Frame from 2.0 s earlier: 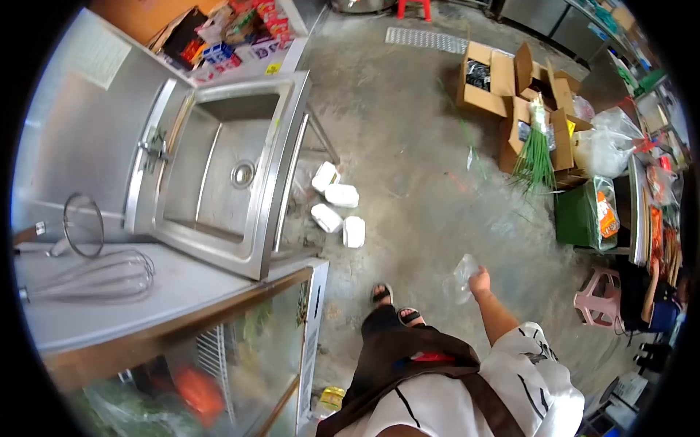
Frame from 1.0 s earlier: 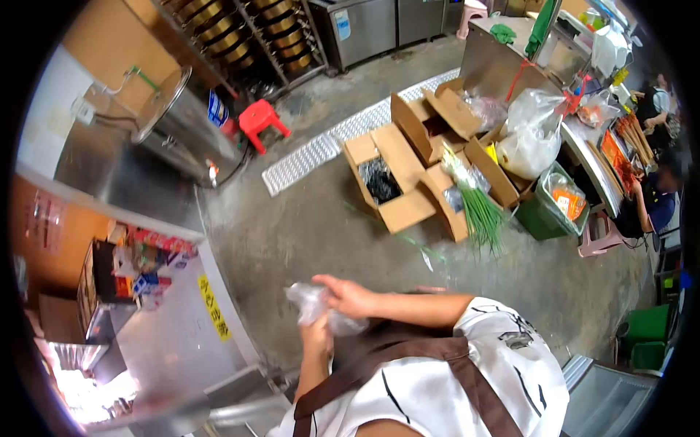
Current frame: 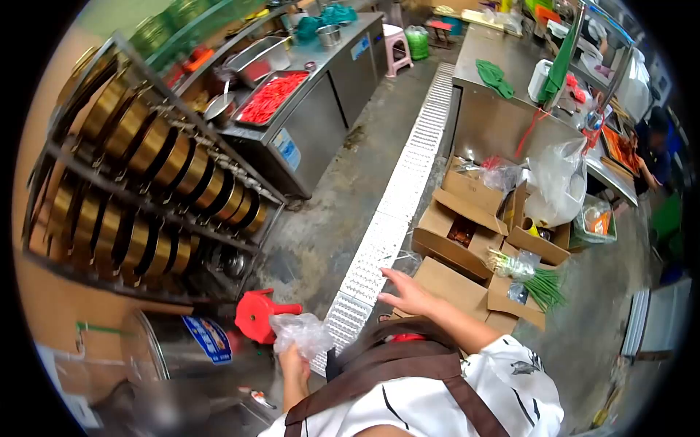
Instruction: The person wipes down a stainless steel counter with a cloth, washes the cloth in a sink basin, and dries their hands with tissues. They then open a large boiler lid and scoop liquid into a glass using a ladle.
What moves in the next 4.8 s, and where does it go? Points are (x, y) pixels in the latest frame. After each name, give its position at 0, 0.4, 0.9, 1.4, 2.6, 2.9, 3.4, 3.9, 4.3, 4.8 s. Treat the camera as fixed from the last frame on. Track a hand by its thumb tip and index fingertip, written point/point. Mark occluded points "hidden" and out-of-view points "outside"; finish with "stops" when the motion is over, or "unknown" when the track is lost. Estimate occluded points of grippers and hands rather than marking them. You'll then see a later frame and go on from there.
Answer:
clear plastic bag: (302, 334) (267, 216) (371, 83) (351, 61) (446, 33) (455, 38) (455, 34) (455, 32) (454, 38) (456, 38)
green cloth: (494, 78) (494, 78) (494, 78) (493, 72) (538, 88) (535, 72) (509, 56) (509, 56) (512, 58) (554, 95)
silver foil wrapper: hidden hidden hidden hidden (564, 91) (564, 91) (546, 74) (530, 61) (522, 63) (522, 63)
left hand: (299, 339)/(294, 328) (268, 214)/(271, 210) (368, 81)/(372, 85) (351, 57)/(353, 61) (445, 30)/(446, 31) (453, 34)/(453, 36) (454, 31)/(455, 33) (455, 29)/(455, 30) (455, 35)/(454, 37) (457, 35)/(457, 37)
right hand: (381, 298)/(383, 270) (355, 151)/(364, 130) (368, 80)/(387, 69) (469, 62)/(479, 55) (535, 76)/(544, 78) (527, 64)/(534, 64) (568, 124)/(568, 128) (530, 62)/(537, 66) (506, 46)/(512, 45) (551, 80)/(558, 83)

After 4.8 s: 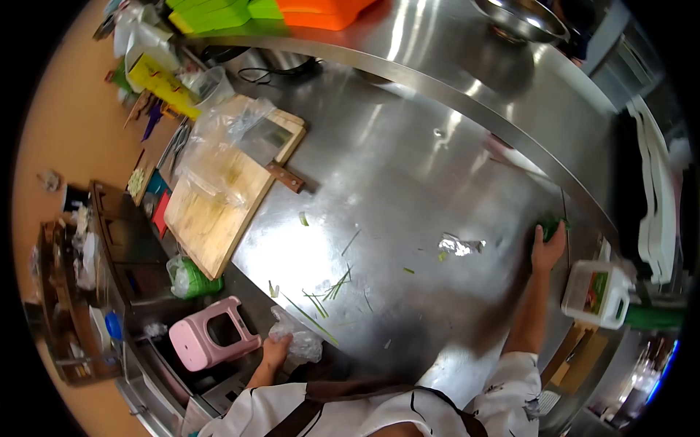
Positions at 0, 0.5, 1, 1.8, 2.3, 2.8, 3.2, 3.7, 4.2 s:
clear plastic bag: (296, 338) (288, 335) (277, 326) (287, 323) (324, 347) (332, 351) (328, 348) (304, 366) (310, 351)
green cloth: (549, 227) (396, 123) (328, 265) (339, 294) (480, 201) (420, 257) (375, 299) (314, 348) (476, 387)
silver foil wrapper: (462, 246) (462, 246) (462, 246) (462, 246) (462, 246) (462, 246) (345, 322) hidden hidden
green onion scraps: (326, 296) (326, 296) (326, 296) (335, 335) (355, 324) (355, 324) (337, 338) (323, 339) (312, 340)
left hand: (289, 336)/(289, 331) (280, 336)/(281, 333) (269, 330)/(271, 326) (278, 320)/(282, 313) (317, 342)/(324, 335) (336, 358)/(338, 340) (336, 360)/(335, 336) (302, 346)/(312, 337) (315, 349)/(326, 338)
right hand: (544, 223)/(558, 213) (387, 125)/(391, 103) (326, 264)/(310, 251) (326, 311)/(311, 314) (475, 210)/(475, 185) (426, 274)/(417, 246) (378, 322)/(369, 300) (314, 360)/(306, 339) (480, 405)/(492, 382)

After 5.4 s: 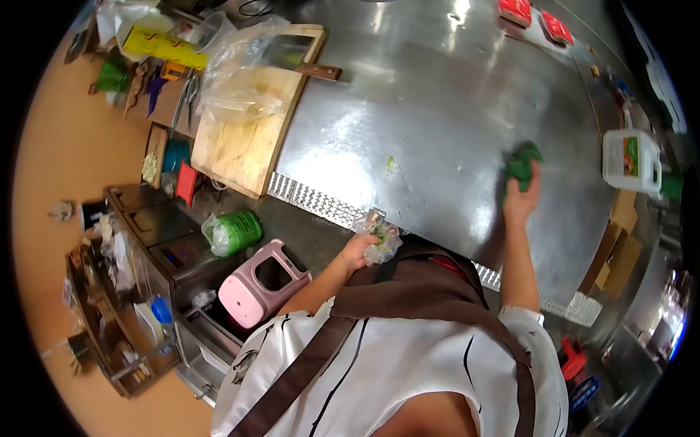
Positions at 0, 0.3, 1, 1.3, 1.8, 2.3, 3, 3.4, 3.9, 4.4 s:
clear plastic bag: (378, 239) (384, 240) (392, 241) (395, 247) (322, 260) (213, 264) (218, 242) stops
green cloth: (523, 165) (397, 141) (459, 170) (365, 224) (262, 265) (214, 249) (189, 225) (173, 250) (183, 304) (230, 298)
silver foil wrapper: (374, 217) (368, 219) (367, 221) (360, 227) (286, 265) hidden hidden hidden hidden hidden
green onion scraps: (381, 233) (387, 239) (396, 241) hidden hidden hidden hidden hidden hidden hidden
left hand: (379, 241)/(387, 229) (382, 237)/(388, 222) (386, 237)/(392, 226) (380, 242)/(385, 229) (294, 273)/(293, 262) (185, 282)/(190, 270) (198, 256)/(203, 255) (222, 340)/(219, 343) (253, 363)/(250, 372) (253, 363)/(253, 368)
right hand: (516, 179)/(532, 162) (416, 160)/(402, 138) (467, 195)/(460, 170) (387, 232)/(367, 218) (262, 262)/(253, 249) (210, 247)/(208, 235) (184, 222)/(187, 217) (169, 248)/(171, 246) (174, 301)/(179, 301) (230, 296)/(222, 298)

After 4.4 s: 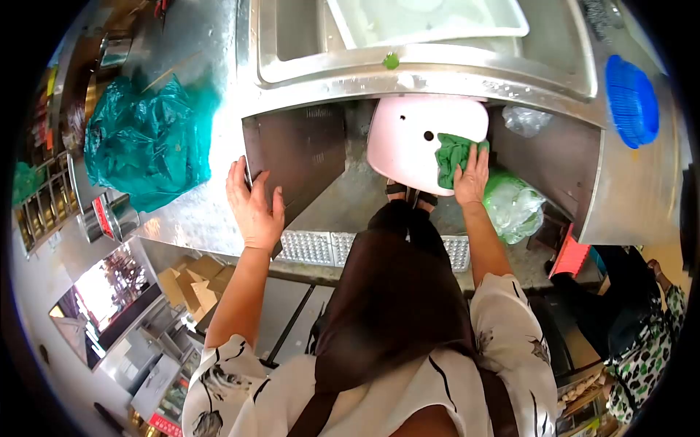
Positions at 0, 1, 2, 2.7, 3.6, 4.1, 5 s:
green cloth: (456, 160) (435, 182) (452, 148) (459, 201) (341, 76) outside outside
left hand: (276, 190)/(267, 172) (285, 189)/(274, 171) (288, 188)/(272, 169) (281, 193)/(265, 176) (281, 196)/(262, 179) (280, 199)/(261, 181) (199, 66)/(192, 45)
right hand: (456, 166)/(477, 148) (456, 192)/(442, 177) (456, 149)/(456, 124) (444, 208)/(441, 201) (362, 96)/(343, 59) outside unknown

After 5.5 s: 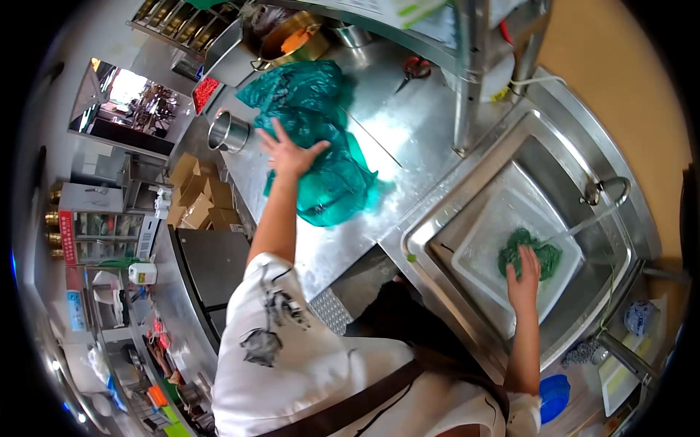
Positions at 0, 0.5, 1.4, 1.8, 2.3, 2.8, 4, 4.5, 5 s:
green cloth: (529, 255) (533, 265) (533, 265) (533, 265) (533, 265) (533, 265) (533, 265) (512, 270) (506, 265)
teal plastic bag: (315, 142) (305, 105) (429, 405) (398, 412) (428, 374) (432, 354) (439, 389) stops
left hand: (327, 148)/(273, 120) (283, 125)/(292, 123) (429, 420)/(449, 404) (414, 406)/(417, 393) (437, 382)/(436, 376) (421, 381)/(427, 378) (497, 333)/(496, 331) (502, 264)/(499, 263) (503, 245)/(517, 250)
right hand: (513, 266)/(522, 248) (422, 255)/(472, 213) (423, 420)/(443, 417) (394, 418)/(400, 420) (421, 376)/(427, 377) (437, 348)/(439, 348) (434, 420)/(436, 408) (518, 270)/(519, 257) (506, 260)/(523, 249)

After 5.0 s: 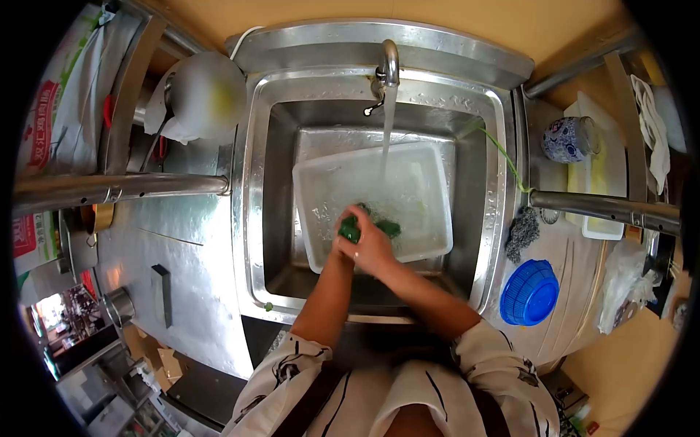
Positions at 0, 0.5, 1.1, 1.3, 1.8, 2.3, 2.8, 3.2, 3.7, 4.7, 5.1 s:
green cloth: (364, 227) (368, 211) (369, 196) stops
thin wooden skewer: (173, 237) (169, 227) (166, 214) (181, 235) (227, 337) (285, 353) (334, 401) (289, 401) hidden hidden hidden
long green vegetable stalk: (503, 156) (497, 141) (469, 196) (433, 316) (209, 297) (298, 360) (339, 396) (372, 384) (392, 376) hidden hidden
left hand: (343, 216)/(362, 207) (337, 230)/(326, 218) (189, 238)/(189, 246) (197, 256)/(196, 259) (217, 355)/(223, 353) (283, 357)/(291, 352) (337, 394)/(342, 400) (306, 386)/(308, 389) (311, 380)/(320, 380) (351, 378)/(348, 370) (352, 356)/(353, 349)
right hand: (340, 241)/(354, 210) (510, 167)/(518, 162) (493, 252)/(498, 240) (448, 322)/(450, 311) (242, 324)/(224, 318) (276, 329)/(268, 325) (323, 381)/(317, 378) (284, 410)/(279, 402) (410, 385)/(407, 381) (436, 333)/(442, 329) (515, 390)/(527, 390)

